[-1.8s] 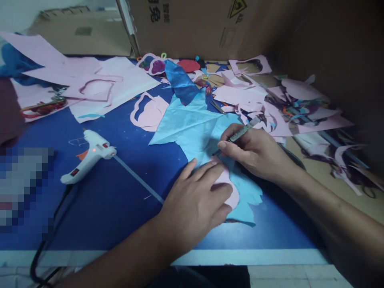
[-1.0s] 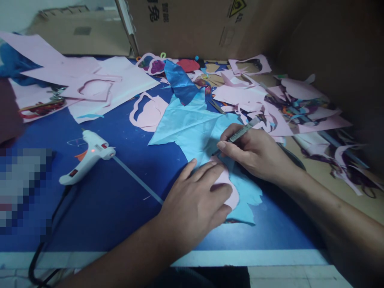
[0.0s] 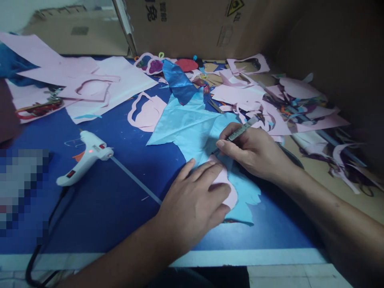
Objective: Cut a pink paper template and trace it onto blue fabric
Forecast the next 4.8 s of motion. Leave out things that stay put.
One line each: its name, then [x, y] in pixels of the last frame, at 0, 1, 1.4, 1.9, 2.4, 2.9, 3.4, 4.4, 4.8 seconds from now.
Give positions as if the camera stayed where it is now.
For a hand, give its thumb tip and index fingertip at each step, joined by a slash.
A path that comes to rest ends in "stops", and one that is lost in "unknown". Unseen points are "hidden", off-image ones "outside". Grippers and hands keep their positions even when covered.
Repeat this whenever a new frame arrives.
right hand: [215, 142]/[222, 154] [219, 142]/[227, 153] [218, 143]/[227, 155] [218, 142]/[230, 156] [220, 143]/[234, 156] [219, 143]/[225, 154] [219, 144]/[227, 155] [222, 144]/[236, 158] [222, 144]/[233, 157]

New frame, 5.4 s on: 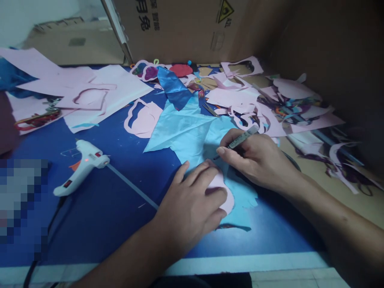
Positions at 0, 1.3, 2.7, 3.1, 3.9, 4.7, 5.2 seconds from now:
grey-green marker pen: [235, 143] [232, 143] [240, 147] [236, 153] [229, 165] [229, 164] [246, 150]
left hand: [223, 208]/[224, 200] [225, 208]/[224, 199] [223, 207]/[224, 199] [224, 207]/[224, 200] [231, 219]/[234, 201] [228, 204]/[222, 194] [228, 206]/[220, 186]
right hand: [217, 149]/[231, 162] [214, 149]/[229, 164] [221, 149]/[218, 153] unknown

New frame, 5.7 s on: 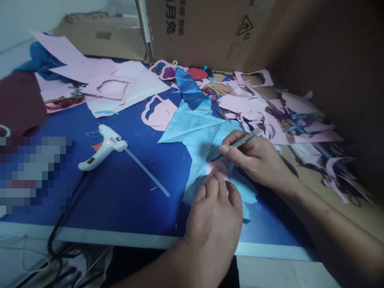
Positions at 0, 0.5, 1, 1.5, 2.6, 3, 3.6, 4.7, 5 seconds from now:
grey-green marker pen: [237, 144] [232, 147] [230, 148] [235, 144] [233, 144] [233, 144] [232, 145] [233, 143] [239, 140]
right hand: [217, 145]/[231, 165] [215, 150]/[222, 164] [212, 152]/[220, 164] [216, 147]/[229, 164] [216, 147]/[227, 163] [216, 148]/[228, 164] [217, 147]/[228, 162] [215, 146]/[229, 161] [220, 142]/[232, 157]

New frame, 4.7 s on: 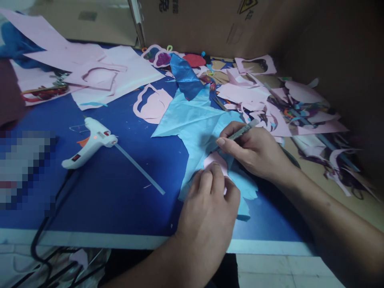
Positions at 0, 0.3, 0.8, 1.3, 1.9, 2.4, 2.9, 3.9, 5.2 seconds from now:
grey-green marker pen: [234, 136] [240, 132] [237, 133] [238, 133] [240, 133] [241, 132] [233, 141] [238, 135] [241, 133]
right hand: [214, 140]/[229, 155] [219, 135]/[232, 151] [217, 136]/[227, 151] [218, 134]/[229, 150] [219, 136]/[230, 152] [223, 136]/[238, 153] [214, 145]/[228, 164] [218, 138]/[231, 154] [221, 135]/[234, 152]

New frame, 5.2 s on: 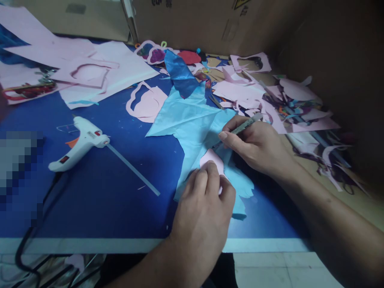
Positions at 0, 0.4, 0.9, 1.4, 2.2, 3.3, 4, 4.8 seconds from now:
grey-green marker pen: [236, 131] [237, 136] [225, 146] [238, 148] [226, 161] [227, 162] [220, 163] [222, 162]
left hand: [220, 193]/[221, 179] [220, 193]/[221, 178] [224, 193]/[222, 177] [224, 193]/[222, 178] [224, 193]/[220, 174] [228, 203]/[223, 174] stops
right hand: [216, 134]/[229, 150] [212, 138]/[225, 154] [203, 151]/[210, 170] [218, 151]/[211, 153] [220, 165]/[205, 164] [210, 162]/[216, 169] [205, 168]/[210, 176] [206, 165]/[215, 177]

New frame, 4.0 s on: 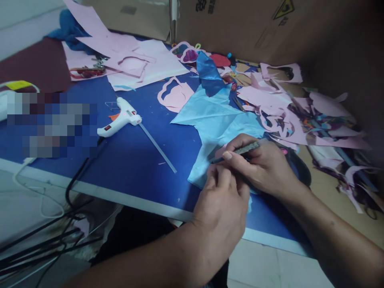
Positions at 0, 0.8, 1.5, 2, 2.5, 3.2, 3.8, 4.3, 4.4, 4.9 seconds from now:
grey-green marker pen: [236, 153] [238, 151] [239, 150] [242, 148] [241, 148] [246, 144] [242, 143] stops
right hand: [222, 154]/[224, 164] [223, 151]/[228, 166] [224, 151]/[230, 167] [227, 148]/[230, 164] [225, 148]/[226, 163] [228, 143]/[231, 160] [225, 143]/[228, 160] [226, 142]/[230, 159] [226, 141]/[231, 159] [227, 140]/[234, 155]

